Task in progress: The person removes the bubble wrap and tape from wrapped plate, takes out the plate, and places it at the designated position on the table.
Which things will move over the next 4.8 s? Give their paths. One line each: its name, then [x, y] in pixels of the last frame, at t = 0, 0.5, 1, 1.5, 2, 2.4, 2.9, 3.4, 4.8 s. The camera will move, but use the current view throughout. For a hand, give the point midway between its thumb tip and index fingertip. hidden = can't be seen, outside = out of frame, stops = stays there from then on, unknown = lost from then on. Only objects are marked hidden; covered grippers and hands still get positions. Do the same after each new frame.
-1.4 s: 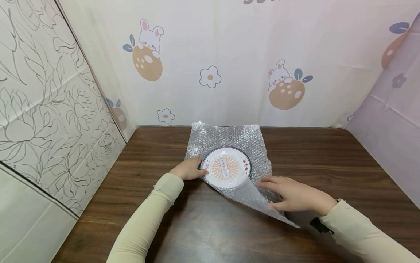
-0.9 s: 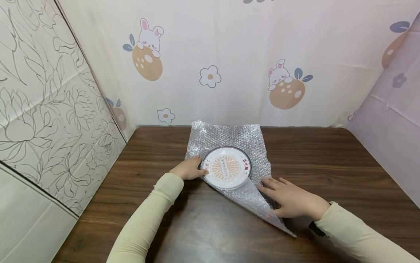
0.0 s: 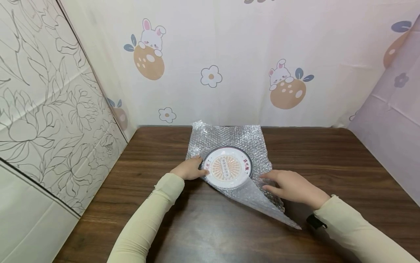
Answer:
right hand: [268, 184] [269, 156] [262, 155] [260, 160] stops

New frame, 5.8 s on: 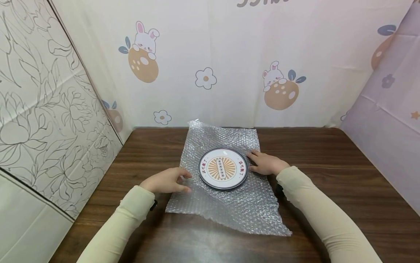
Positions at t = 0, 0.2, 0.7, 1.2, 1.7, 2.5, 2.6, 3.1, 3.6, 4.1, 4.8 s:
left hand: [197, 186] [199, 190] [203, 196] [204, 191] [200, 177] [207, 173] unknown

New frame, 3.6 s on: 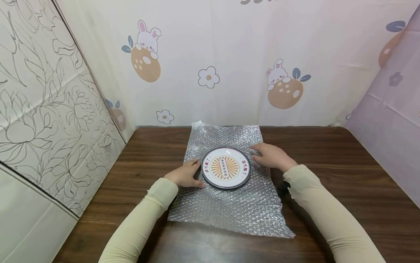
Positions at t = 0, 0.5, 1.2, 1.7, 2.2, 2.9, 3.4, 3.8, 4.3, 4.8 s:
white plate with orange sunburst pattern: [226, 168] [226, 168] [226, 168] [226, 168] [227, 168] [240, 156] [257, 149] [278, 145] [296, 146] [305, 151]
right hand: [257, 152] [251, 148] [250, 158] [251, 158] [252, 157] [268, 147] [287, 142] [308, 140] [328, 143] [340, 148]

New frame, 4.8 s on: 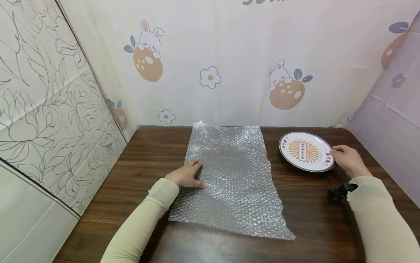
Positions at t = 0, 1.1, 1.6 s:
white plate with orange sunburst pattern: [306, 152] [312, 160] [312, 160]
right hand: [342, 150] [347, 157] [348, 158]

